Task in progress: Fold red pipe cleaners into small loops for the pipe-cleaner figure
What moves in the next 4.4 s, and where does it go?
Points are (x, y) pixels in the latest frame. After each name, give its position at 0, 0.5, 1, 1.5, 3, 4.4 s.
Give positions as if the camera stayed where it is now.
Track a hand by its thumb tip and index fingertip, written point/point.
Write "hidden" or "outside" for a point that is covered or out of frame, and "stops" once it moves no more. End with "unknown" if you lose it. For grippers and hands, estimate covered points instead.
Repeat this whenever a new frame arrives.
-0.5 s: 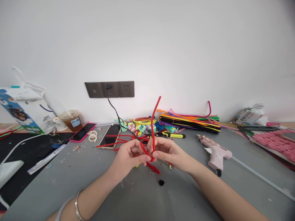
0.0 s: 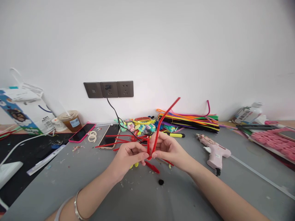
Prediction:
left hand: (151, 154)/(147, 155) (149, 151)/(148, 153) (149, 152)/(147, 147) (149, 149)/(146, 148) (154, 161)/(139, 157) (147, 150)/(145, 159)
right hand: (151, 156)/(152, 147) (151, 148)/(151, 147) (150, 148)/(153, 148) (149, 148)/(150, 148) (150, 154)/(152, 153) (150, 142)/(149, 138)

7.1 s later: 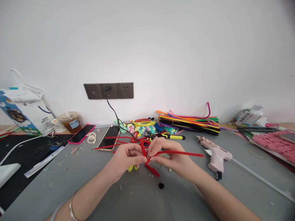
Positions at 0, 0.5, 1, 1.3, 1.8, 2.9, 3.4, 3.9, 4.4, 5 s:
red pipe cleaner: (148, 157) (152, 159) (150, 154) (149, 153) (150, 152) (151, 141) (143, 149) (143, 149) (147, 155) (151, 157)
left hand: (149, 158)/(144, 158) (157, 172)/(148, 170) (151, 159)/(144, 160) (150, 159)/(143, 161) (150, 154)/(149, 156) (146, 147)/(147, 148) (146, 149)/(146, 152) (144, 147)/(145, 148) (154, 161)/(145, 161) (156, 165)/(147, 166)
right hand: (150, 157)/(152, 160) (152, 157)/(156, 156) (150, 151)/(155, 149) (150, 150)/(150, 146) (150, 150)/(151, 151) (155, 141)/(155, 144) (151, 153)/(146, 156) (150, 154)/(149, 158) (152, 154)/(152, 157) (152, 153)/(155, 155)

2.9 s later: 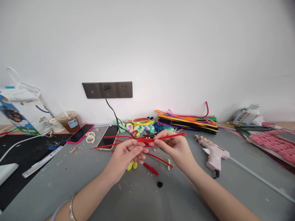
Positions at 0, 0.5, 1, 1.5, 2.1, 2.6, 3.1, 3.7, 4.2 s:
red pipe cleaner: (150, 141) (142, 148) (142, 148) (146, 154) (150, 156) (150, 155) (148, 151) stops
left hand: (145, 146)/(145, 147) (145, 148)/(145, 151) (143, 147)/(144, 147) (153, 160)/(144, 160) (154, 164)/(146, 165) (154, 160)/(148, 160) (151, 155)/(148, 157) (151, 154)/(151, 161) (147, 155)/(148, 169)
right hand: (153, 140)/(154, 143) (150, 152)/(145, 155) (148, 153)/(147, 157) (151, 153)/(151, 156) (150, 152)/(154, 154) (150, 148)/(154, 148) (148, 148)/(151, 149) (148, 147)/(151, 148) (147, 149)/(150, 153)

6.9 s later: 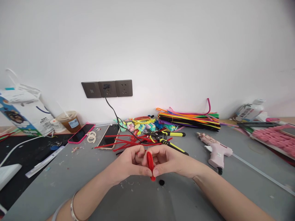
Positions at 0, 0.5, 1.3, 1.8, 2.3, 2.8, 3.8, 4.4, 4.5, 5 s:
red pipe cleaner: (150, 162) (151, 146) (148, 147) (147, 150) (147, 151) (140, 191) (154, 162) (155, 167) stops
long red pipe cleaner: (121, 143) (121, 143) (121, 143) (121, 143) (121, 143) (121, 143) (121, 143) (146, 152) (146, 151) (150, 146)
left hand: (157, 174)/(137, 158) (149, 152)/(147, 155) (148, 152)/(141, 159) (149, 152)/(146, 167) (143, 147)/(144, 153) (138, 144)/(141, 146) (136, 142)/(139, 144) (136, 141)/(139, 144) (132, 138)/(135, 140) (136, 143)/(138, 146)
right hand: (152, 176)/(149, 167) (147, 151)/(147, 151) (146, 147)/(148, 153) (148, 143)/(149, 154) (147, 150)/(146, 153) (144, 176)/(141, 176) (155, 161)/(160, 166) (153, 158)/(160, 160) (155, 156)/(158, 156) (160, 143)/(170, 149)

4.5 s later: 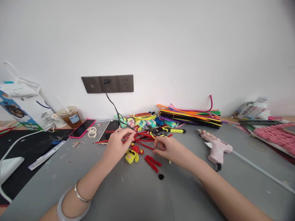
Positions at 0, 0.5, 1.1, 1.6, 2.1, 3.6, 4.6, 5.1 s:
folded red pipe cleaner piece: (151, 165) (151, 165) (151, 165) (150, 145) (146, 140) (150, 147) (150, 160) (150, 160)
long red pipe cleaner: (147, 146) (151, 140) (176, 127) (191, 128) (196, 138) (191, 132) (178, 125) (183, 130)
left hand: (132, 134)/(135, 136) (136, 138)/(138, 141) (147, 159)/(150, 158) (145, 147)/(145, 147) (142, 142)/(141, 141) (145, 143)/(144, 144) (147, 148)/(150, 143) (148, 143)/(144, 150)
right hand: (155, 151)/(158, 151) (160, 139)/(171, 144) (156, 131)/(158, 134) (154, 132)/(160, 136) (151, 135)/(158, 139) (155, 146)/(156, 149) (153, 140)/(157, 140) (150, 143)/(152, 142)

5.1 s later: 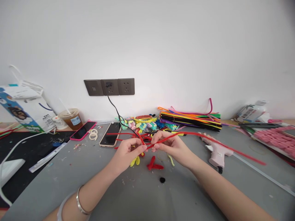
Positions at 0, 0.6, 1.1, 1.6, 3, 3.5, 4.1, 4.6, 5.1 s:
long red pipe cleaner: (184, 133) (164, 130) (189, 143) (188, 139) (181, 143) (178, 149) (173, 150) (175, 133) (166, 135)
left hand: (149, 146)/(146, 153) (159, 171)/(156, 180) (150, 150)/(150, 149) (148, 149)/(149, 154) (149, 146)/(148, 147) (147, 146)/(146, 145) (144, 141)/(145, 144) (152, 147)/(149, 156) (161, 170)/(155, 175)
right hand: (152, 145)/(153, 145) (154, 157)/(156, 154) (154, 143)/(160, 142) (154, 142)/(160, 141) (149, 150)/(152, 153) (148, 150)/(155, 156) (151, 149)/(148, 149) (153, 150)/(151, 150) (156, 159)/(155, 160)

